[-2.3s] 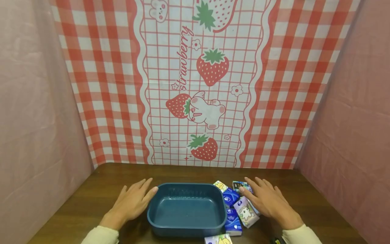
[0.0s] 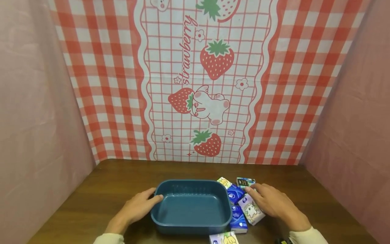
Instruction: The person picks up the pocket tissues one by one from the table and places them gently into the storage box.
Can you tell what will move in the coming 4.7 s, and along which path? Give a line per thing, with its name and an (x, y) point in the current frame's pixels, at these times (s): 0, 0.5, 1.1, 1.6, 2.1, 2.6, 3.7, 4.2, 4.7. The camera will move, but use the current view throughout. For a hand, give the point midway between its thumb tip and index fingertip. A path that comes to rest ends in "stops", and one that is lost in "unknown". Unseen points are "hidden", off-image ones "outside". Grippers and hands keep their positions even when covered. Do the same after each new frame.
right hand: (250, 187) (252, 190) (249, 192) stops

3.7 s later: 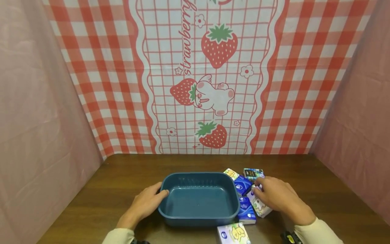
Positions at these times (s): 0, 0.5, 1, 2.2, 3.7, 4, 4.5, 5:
lavender tissue pack with white cartoon animal: (260, 203) (260, 204) (260, 204) (260, 203) (259, 196) (258, 193) stops
right hand: (256, 188) (256, 187) (257, 187) (258, 186) (261, 182) (261, 180) stops

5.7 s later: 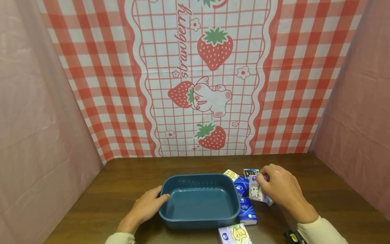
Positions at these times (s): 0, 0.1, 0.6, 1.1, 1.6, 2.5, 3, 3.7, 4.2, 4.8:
lavender tissue pack with white cartoon animal: (257, 188) (257, 188) (255, 188) (254, 187) (253, 186) (252, 184) (252, 182) (250, 183) (250, 180) (248, 179)

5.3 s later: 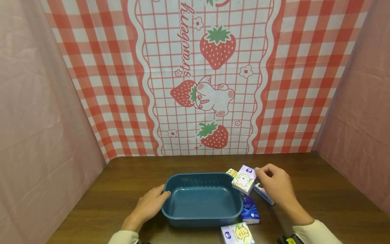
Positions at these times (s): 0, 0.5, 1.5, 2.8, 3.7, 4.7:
lavender tissue pack with white cartoon animal: (244, 180) (237, 184) (225, 189) (208, 201) (195, 204) (195, 209)
right hand: (259, 171) (251, 175) (238, 180) (221, 192) (207, 194) (204, 200)

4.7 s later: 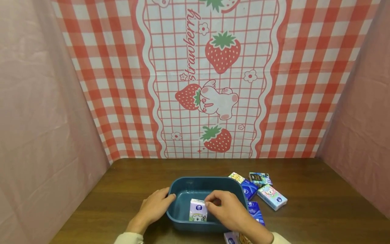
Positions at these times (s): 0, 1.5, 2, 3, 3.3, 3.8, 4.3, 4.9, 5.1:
right hand: (207, 203) (210, 200) (214, 199) (225, 197) (227, 197) (233, 193) (238, 189) (245, 185) (246, 185)

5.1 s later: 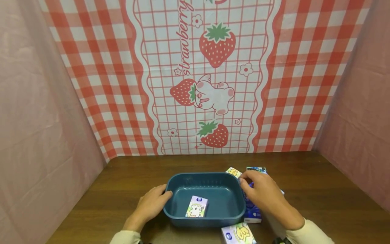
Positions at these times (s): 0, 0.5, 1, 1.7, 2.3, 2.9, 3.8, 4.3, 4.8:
right hand: (243, 180) (247, 179) (251, 179) (255, 179) (257, 180) (258, 182) (261, 184) (263, 184) (264, 185)

